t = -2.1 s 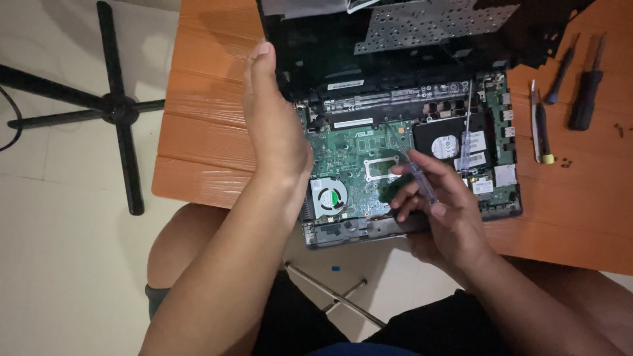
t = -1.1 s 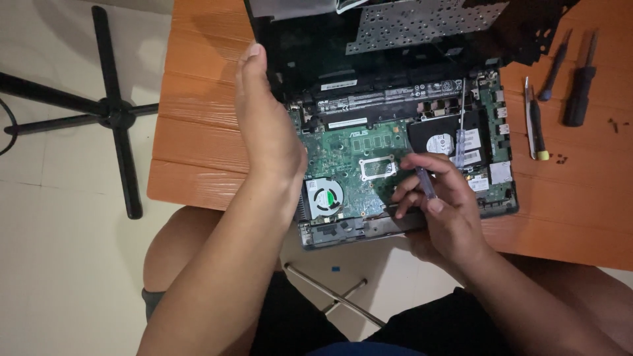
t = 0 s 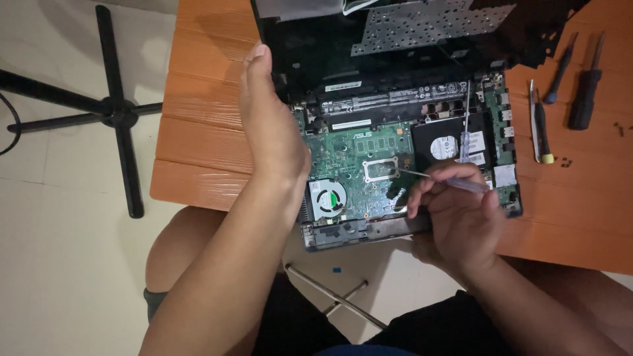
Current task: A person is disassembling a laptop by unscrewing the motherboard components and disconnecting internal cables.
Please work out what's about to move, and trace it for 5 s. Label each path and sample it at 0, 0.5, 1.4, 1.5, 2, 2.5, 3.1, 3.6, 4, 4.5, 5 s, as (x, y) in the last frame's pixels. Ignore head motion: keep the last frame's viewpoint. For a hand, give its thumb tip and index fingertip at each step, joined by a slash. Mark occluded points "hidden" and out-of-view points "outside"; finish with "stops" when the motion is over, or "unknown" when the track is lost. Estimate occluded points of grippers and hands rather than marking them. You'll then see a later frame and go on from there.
clear purple-handled screwdriver: (445, 181) (460, 176) (572, 140) (584, 136) outside (549, 119) (568, 125) (577, 130) (581, 131) (578, 131) (571, 132)
opened black laptop: (400, 133) (399, 130) (397, 125) (396, 126) (375, 135) (371, 132) (381, 127) (400, 125) stops
left hand: (259, 59)/(268, 39) (260, 58)/(273, 39) (259, 55)/(280, 40) (258, 55)/(277, 46) (228, 96)/(244, 81) (213, 107)/(228, 98) (222, 87)/(235, 87) (250, 73)/(275, 52) (244, 74)/(260, 68) (242, 76)/(264, 63) (243, 76)/(257, 79)
right hand: (489, 193)/(437, 187) (460, 225)/(452, 180) (498, 171)/(498, 128) (507, 163)/(503, 133) outside (531, 117)/(524, 115) (559, 119)/(547, 122) (572, 124)/(560, 126) (572, 125)/(560, 128) (566, 125)/(560, 125) (558, 125)/(549, 131)

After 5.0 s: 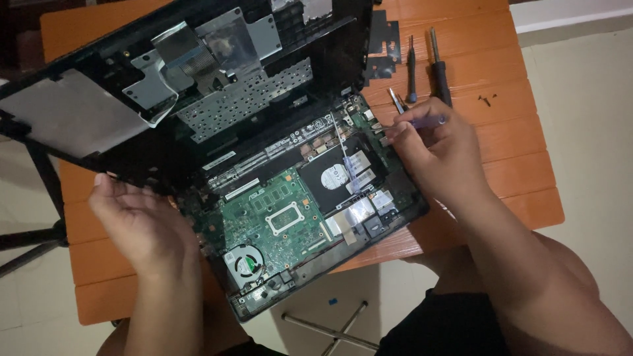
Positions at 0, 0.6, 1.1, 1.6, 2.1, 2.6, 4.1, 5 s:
clear purple-handled screwdriver: (410, 125) (409, 129) (401, 140) (418, 121) (406, 148) (400, 152) (416, 110) (486, 114)
left hand: (101, 186)/(119, 182) (101, 185)/(118, 170) (102, 183)/(118, 167) (102, 181)/(118, 179) (104, 184)/(124, 164) (102, 183)/(121, 177) (103, 182)/(121, 187) (104, 179)/(126, 167)
right hand: (397, 123)/(396, 129) (395, 131)/(389, 136) (387, 145)/(384, 140) (409, 118)/(410, 126) (409, 118)/(398, 152) (402, 122)/(393, 157) (419, 102)/(411, 106) (470, 96)/(442, 138)

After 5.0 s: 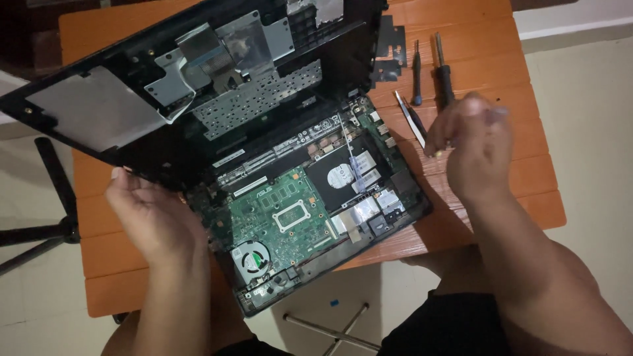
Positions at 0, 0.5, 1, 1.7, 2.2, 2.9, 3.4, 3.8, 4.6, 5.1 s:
clear purple-handled screwdriver: (490, 117) (384, 145) (383, 147) (385, 142) (387, 140) (374, 145) (367, 147) (370, 144) (383, 143) (385, 145)
left hand: (119, 175)/(141, 164) (119, 176)/(142, 160) (117, 177)/(137, 165) (117, 178)/(137, 155) (116, 177)/(137, 151) (117, 176)/(136, 158) (116, 176)/(138, 148) (117, 176)/(139, 155) stops
right hand: (474, 99)/(447, 140) (377, 151)/(374, 126) (380, 151)/(368, 130) (376, 146)/(375, 135) (373, 146)/(374, 129) (377, 145)/(369, 131) (375, 150)/(368, 134) (376, 149)/(368, 133) (372, 147)/(370, 137) (374, 148)/(371, 146)

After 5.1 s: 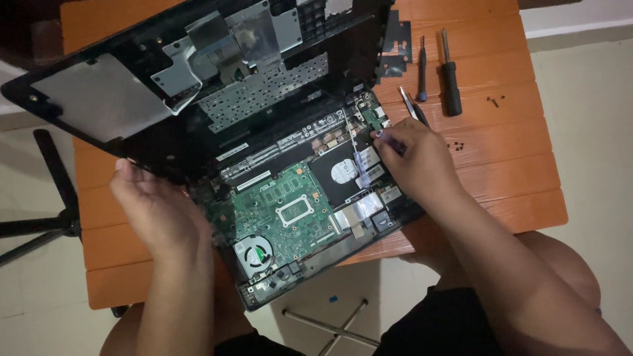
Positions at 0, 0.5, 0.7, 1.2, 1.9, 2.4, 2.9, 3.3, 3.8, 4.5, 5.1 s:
clear purple-handled screwdriver: (390, 140) (425, 118) (467, 85) (462, 90) (401, 123) (390, 125) (377, 126) (368, 134) stops
clear purple-handled screwdriver: (357, 152) (357, 152) (357, 152) (357, 152) (357, 152) (357, 152) (357, 152) (355, 149) (350, 150) (383, 165) (365, 179)
right hand: (379, 143)/(376, 142) (418, 112)/(412, 111) (470, 77)/(434, 94) (479, 76)/(455, 82) (400, 128)/(402, 124) (405, 145)/(392, 131) (391, 150)/(380, 137) (362, 200)/(354, 174) (361, 204)/(353, 180) (375, 182)/(363, 165) (368, 189)/(354, 177)

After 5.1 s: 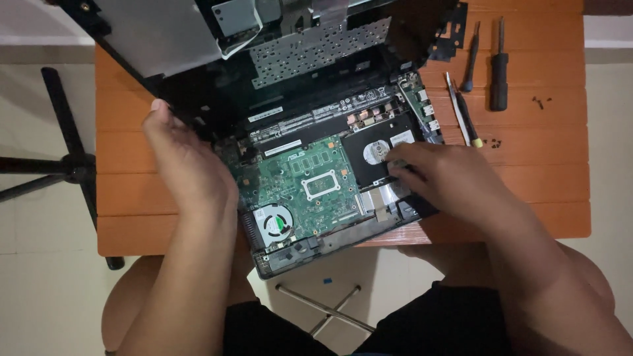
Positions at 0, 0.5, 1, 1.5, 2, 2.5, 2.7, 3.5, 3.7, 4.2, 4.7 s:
clear purple-handled screwdriver: (398, 164) (393, 166) (386, 167) (413, 176) (442, 172) (441, 171) (440, 171) (444, 150) (445, 145) (445, 158) (444, 163)
right hand: (402, 174)/(389, 159) (392, 180)/(385, 162) (389, 175)/(384, 163) (395, 183)/(393, 168) (402, 174)/(398, 167) (398, 176)/(391, 168) (396, 180)/(391, 168) (396, 178)/(395, 168) (428, 150)/(424, 133) (421, 154)/(416, 141) (424, 162)/(409, 142)

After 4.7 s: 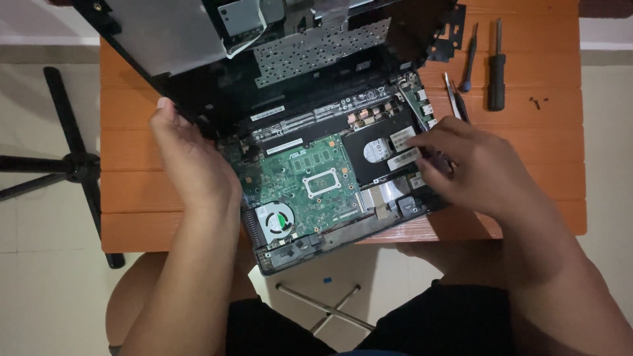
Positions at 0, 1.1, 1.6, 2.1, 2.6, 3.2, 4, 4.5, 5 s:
clear purple-handled screwdriver: (443, 162) (435, 174) hidden hidden hidden hidden (442, 158) hidden hidden
left hand: (163, 107)/(190, 87) (164, 106)/(192, 89) (189, 116)/(148, 97) (369, 191)/(362, 158) (363, 190)/(362, 171) (359, 173)/(360, 163) (362, 189)/(365, 176) (364, 187)/(363, 178) (395, 219)/(378, 176)
right hand: (423, 161)/(408, 142) (397, 178)/(394, 161) (392, 183)/(386, 158) (391, 186)/(390, 160) (394, 176)/(394, 163) (394, 165)/(395, 155) (415, 161)/(412, 147) (399, 172)/(398, 157) (387, 176)/(386, 168)

